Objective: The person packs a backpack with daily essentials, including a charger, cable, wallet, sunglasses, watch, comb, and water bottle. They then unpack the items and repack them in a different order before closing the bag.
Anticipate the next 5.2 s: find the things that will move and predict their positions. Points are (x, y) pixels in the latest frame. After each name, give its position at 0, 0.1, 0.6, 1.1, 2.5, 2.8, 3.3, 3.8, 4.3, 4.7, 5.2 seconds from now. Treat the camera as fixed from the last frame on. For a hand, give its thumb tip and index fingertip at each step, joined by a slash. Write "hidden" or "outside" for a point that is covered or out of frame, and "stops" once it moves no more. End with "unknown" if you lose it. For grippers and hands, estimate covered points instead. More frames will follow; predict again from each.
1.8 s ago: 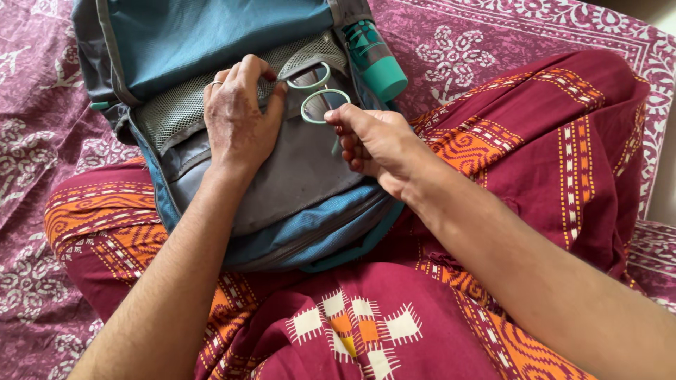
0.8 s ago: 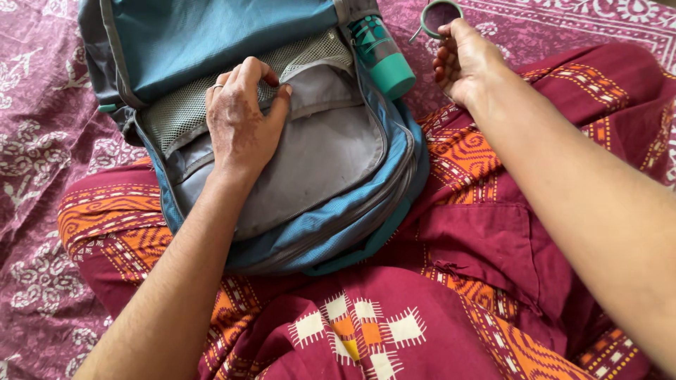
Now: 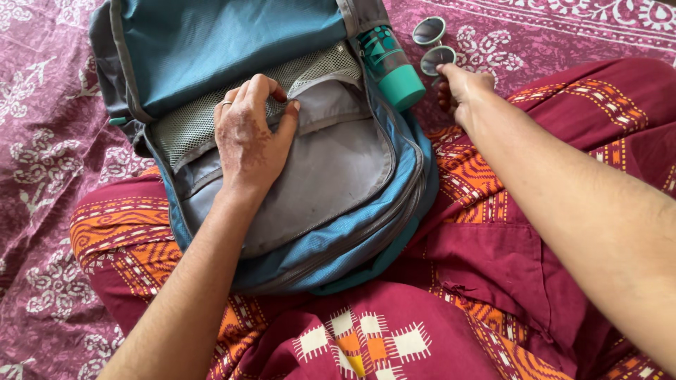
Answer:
round sunglasses with pale green frame: (434, 45) (432, 48) (427, 55) (404, 80) stops
silver wristwatch: hidden hidden hidden hidden hidden hidden hidden hidden (365, 115) (372, 118) (352, 125)
left hand: (295, 107)/(279, 99) (294, 107)/(278, 99) (295, 114)/(277, 99) (294, 115)/(275, 105) (289, 118)/(277, 113) (290, 119)/(278, 115) (292, 121)/(279, 117) (291, 119)/(280, 114) (292, 118)/(281, 112) (305, 108)/(284, 93) (392, 142)/(357, 66)
right hand: (438, 67)/(443, 76) (440, 72)/(445, 79) (438, 77)/(437, 78) (356, 96)/(353, 81) (297, 127)/(331, 88) (302, 134)/(340, 103) (310, 137)/(346, 92) (333, 119)/(353, 94) (354, 113)/(358, 112) (363, 106)/(361, 111) (357, 79)/(371, 54)

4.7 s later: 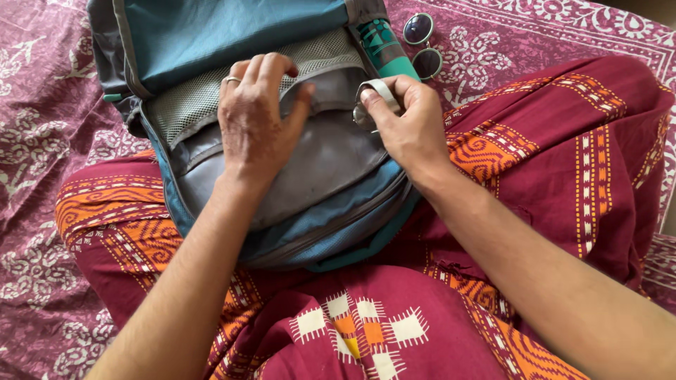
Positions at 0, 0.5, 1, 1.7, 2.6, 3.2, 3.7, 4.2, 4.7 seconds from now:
silver wristwatch: (373, 102) (357, 104) (362, 70) (364, 115) (364, 91) (460, 41) (463, 62) (463, 66) (469, 59)
left hand: (311, 87)/(292, 71) (394, 121)/(366, 45) (367, 95)/(356, 69) (376, 103)/(367, 129) (372, 66)/(353, 106) (385, 102)/(362, 127) (388, 116)/(361, 133) (386, 125)/(361, 138) (359, 126)/(354, 96)
right hand: (365, 90)/(363, 95) (363, 61)/(376, 40) (374, 56)/(378, 32) (389, 92)/(377, 84) (382, 112)/(367, 122) (452, 52)/(447, 56) (456, 75)/(449, 73) (448, 77)/(440, 81) (420, 81)/(425, 73)

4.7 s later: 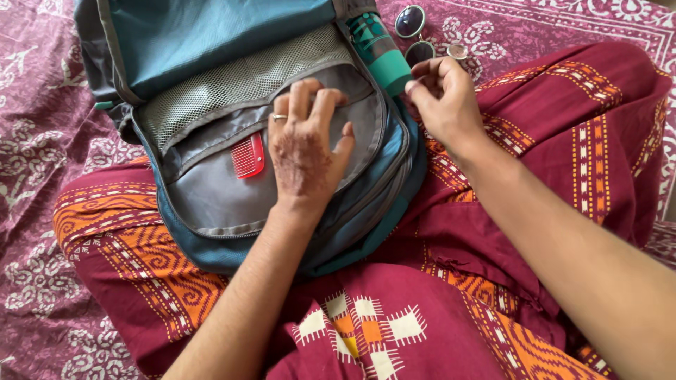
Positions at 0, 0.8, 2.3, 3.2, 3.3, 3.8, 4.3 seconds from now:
left hand: (347, 133)/(339, 103) (308, 91)/(302, 87) (309, 87)/(298, 84) (306, 91)/(297, 91) (308, 88)/(299, 90) (308, 91)/(299, 86) (306, 87)/(297, 84)
right hand: (409, 83)/(413, 74) (337, 146)/(342, 107) (315, 91)/(309, 97) (328, 85)/(313, 86) (327, 85)/(312, 86) (330, 84)/(318, 87) (329, 84)/(321, 85)

